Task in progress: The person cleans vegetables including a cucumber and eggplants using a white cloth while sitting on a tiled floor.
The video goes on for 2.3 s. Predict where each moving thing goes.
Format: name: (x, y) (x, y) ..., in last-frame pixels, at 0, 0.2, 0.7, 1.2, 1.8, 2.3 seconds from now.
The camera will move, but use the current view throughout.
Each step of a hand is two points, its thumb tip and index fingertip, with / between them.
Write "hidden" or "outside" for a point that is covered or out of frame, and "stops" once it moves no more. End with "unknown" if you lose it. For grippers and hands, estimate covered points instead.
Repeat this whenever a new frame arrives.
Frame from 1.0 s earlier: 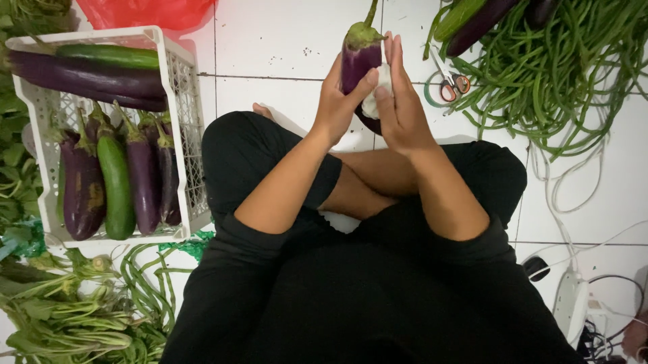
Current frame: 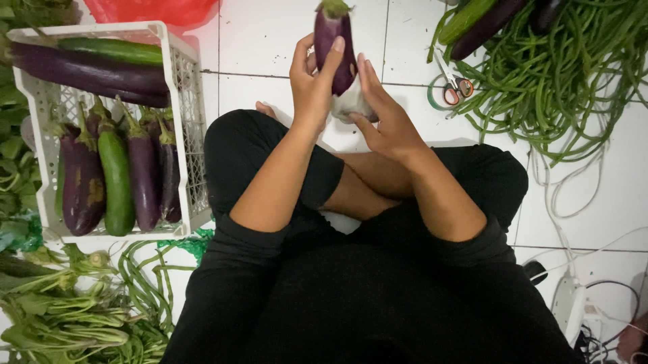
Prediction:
purple eggplant: (337, 56) (352, 73) (362, 66) (368, 71) (362, 54) (341, 58)
white cloth: (351, 103) (362, 101) (381, 94) (378, 98) (388, 107) (367, 109)
left hand: (343, 47)/(333, 39) (362, 56)/(363, 53) (354, 57)/(359, 43) (351, 62)/(358, 46) (384, 74)/(363, 41) (317, 52)/(343, 52)
right hand: (353, 109)/(364, 59) (363, 100)/(374, 55) (384, 88)/(393, 77) (374, 96)/(386, 87) (396, 77)/(383, 104) (364, 112)/(363, 69)

